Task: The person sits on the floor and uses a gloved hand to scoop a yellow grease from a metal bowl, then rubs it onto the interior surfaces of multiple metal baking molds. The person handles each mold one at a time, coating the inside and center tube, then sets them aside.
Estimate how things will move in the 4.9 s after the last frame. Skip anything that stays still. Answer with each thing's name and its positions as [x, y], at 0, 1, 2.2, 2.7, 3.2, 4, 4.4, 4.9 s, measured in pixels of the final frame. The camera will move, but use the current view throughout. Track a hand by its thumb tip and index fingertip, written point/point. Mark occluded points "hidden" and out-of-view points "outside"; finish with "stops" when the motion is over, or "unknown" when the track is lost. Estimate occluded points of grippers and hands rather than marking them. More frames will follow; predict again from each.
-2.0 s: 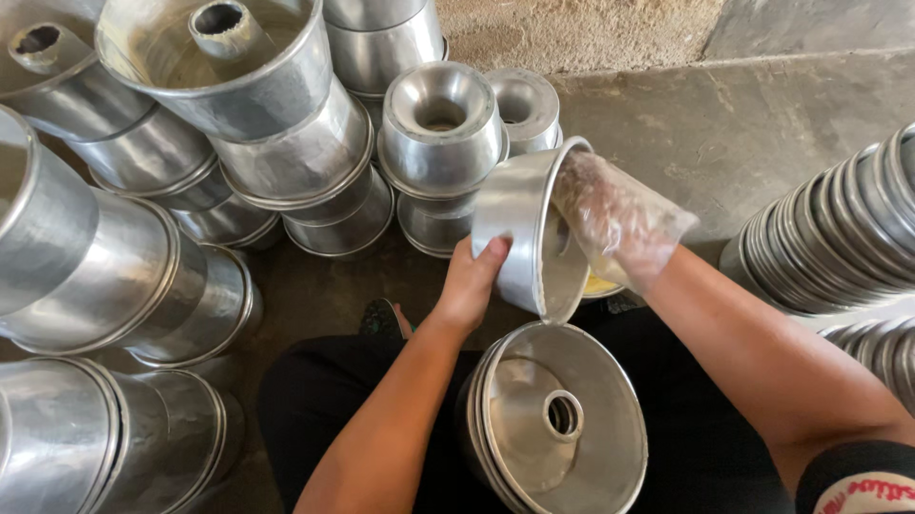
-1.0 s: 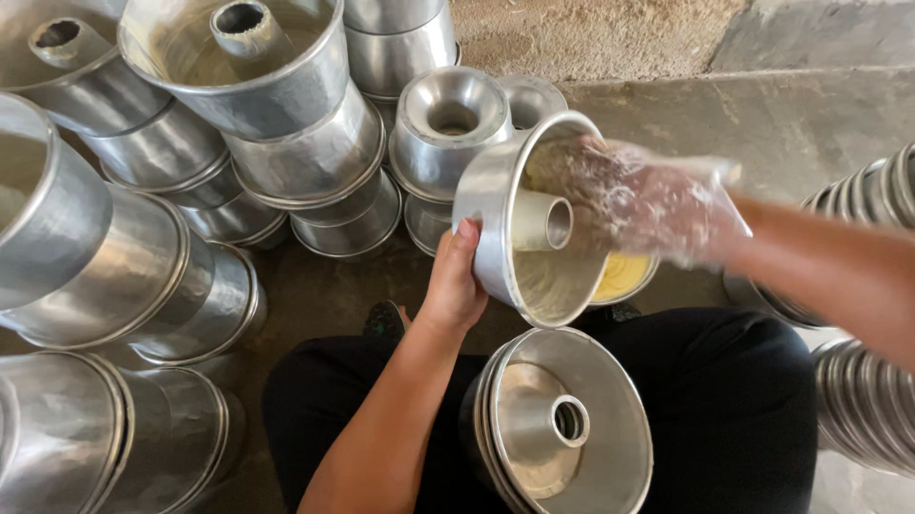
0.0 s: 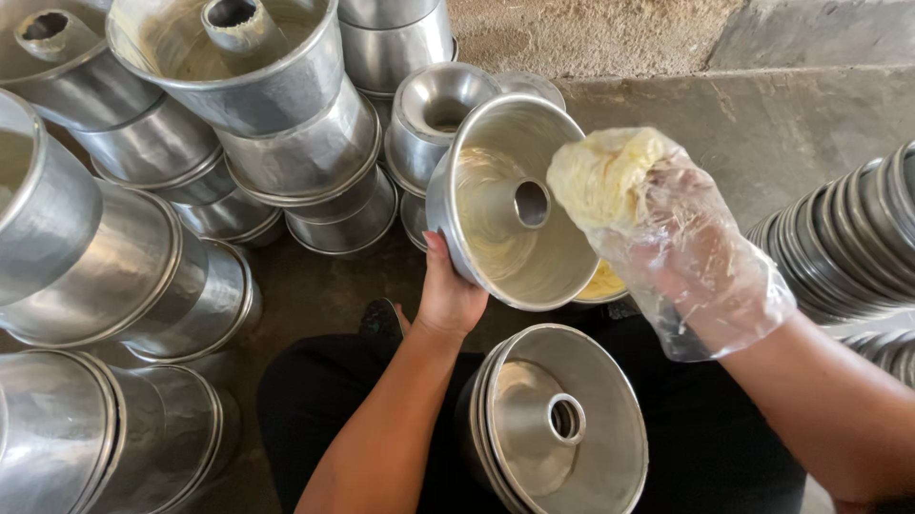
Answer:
aluminum tube cake mold: [512, 203] [511, 226] [525, 203] [576, 224] [564, 206] [530, 76] [524, 89] [524, 89]
aluminum tube cake mold: [565, 420] [565, 420] [565, 420] [565, 420] [565, 420] [556, 383] [555, 389] [565, 404]
grease-soaked yellow wad: [603, 177] [497, 283] [577, 196] [591, 206] [604, 215] [536, 74] [535, 62] [568, 237]
left hand: [424, 235]/[474, 200] [428, 239]/[476, 212] [490, 252]/[514, 218] [554, 283]/[554, 241] [535, 245]/[549, 227] [548, 325]/[536, 315] [544, 321]/[535, 318] [540, 312]/[535, 313]
right hand: [588, 198]/[586, 158] [528, 279]/[513, 243] [608, 204]/[588, 197] [582, 176]/[571, 171] [617, 204]/[605, 201] [526, 95]/[549, 87] [537, 89]/[541, 77] [564, 245]/[551, 237]

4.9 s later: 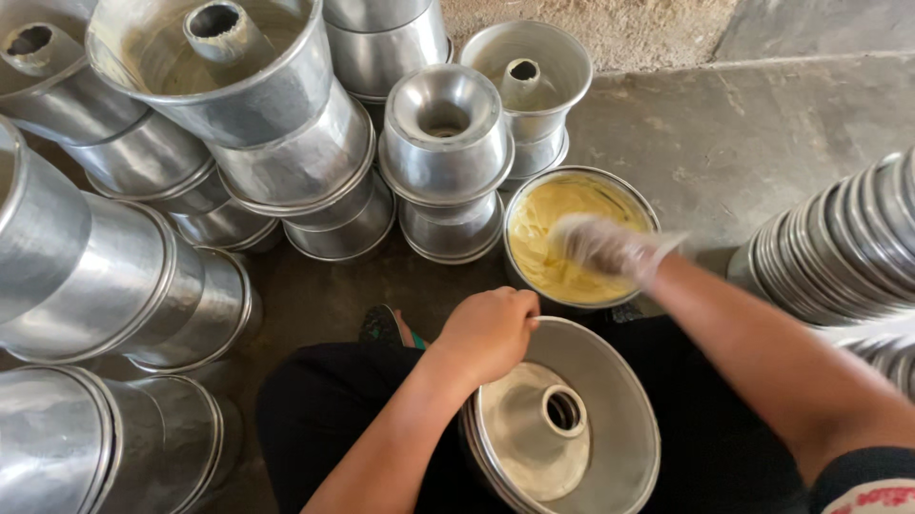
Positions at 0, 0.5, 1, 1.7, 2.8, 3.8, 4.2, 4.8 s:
aluminum tube cake mold: [565, 414] [569, 436] [567, 424] [581, 444] [548, 468] [578, 426] [581, 437] [571, 452]
grease-soaked yellow wad: [569, 236] [598, 215] [611, 206] [606, 208] [602, 210] [597, 215] stops
left hand: [538, 319]/[533, 319] [529, 351]/[514, 347] [479, 394]/[461, 401] [572, 366]/[574, 342] [494, 396]/[480, 396] [553, 352]/[554, 317] [542, 358]/[565, 340] [524, 380]/[565, 358]
right hand: [565, 244]/[552, 236] [597, 227]/[585, 223] [610, 222]/[602, 205] [607, 206]/[597, 199] [603, 213]/[593, 211] [597, 218]/[588, 216] stops

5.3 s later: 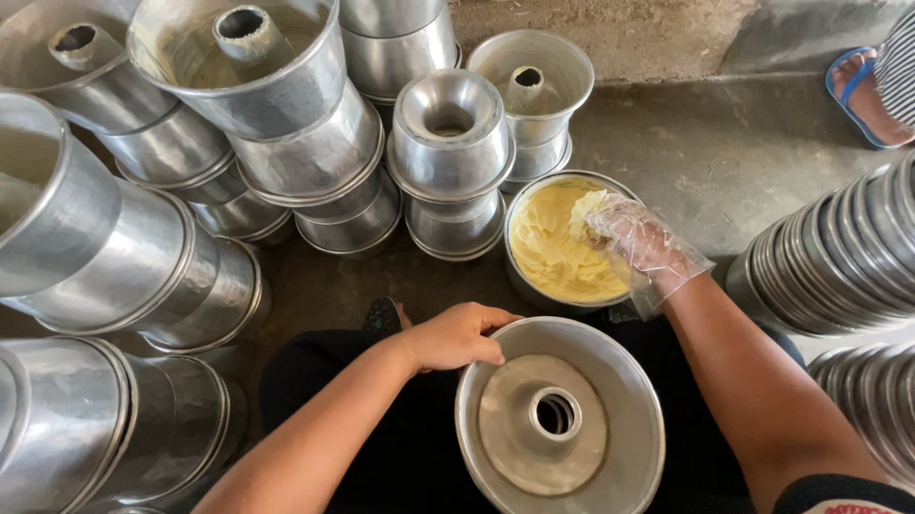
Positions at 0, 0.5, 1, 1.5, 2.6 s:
aluminum tube cake mold: [559, 418] [557, 415] [531, 356] [520, 325] [569, 244]
left hand: [500, 358]/[533, 328] [504, 346]/[520, 324] [461, 301]/[482, 278] [457, 295]/[489, 261] [521, 290]/[496, 232]
right hand: [593, 221]/[583, 215] [588, 218]/[579, 215] [591, 214]/[578, 208] [597, 213]/[580, 202] [536, 193]/[525, 170]

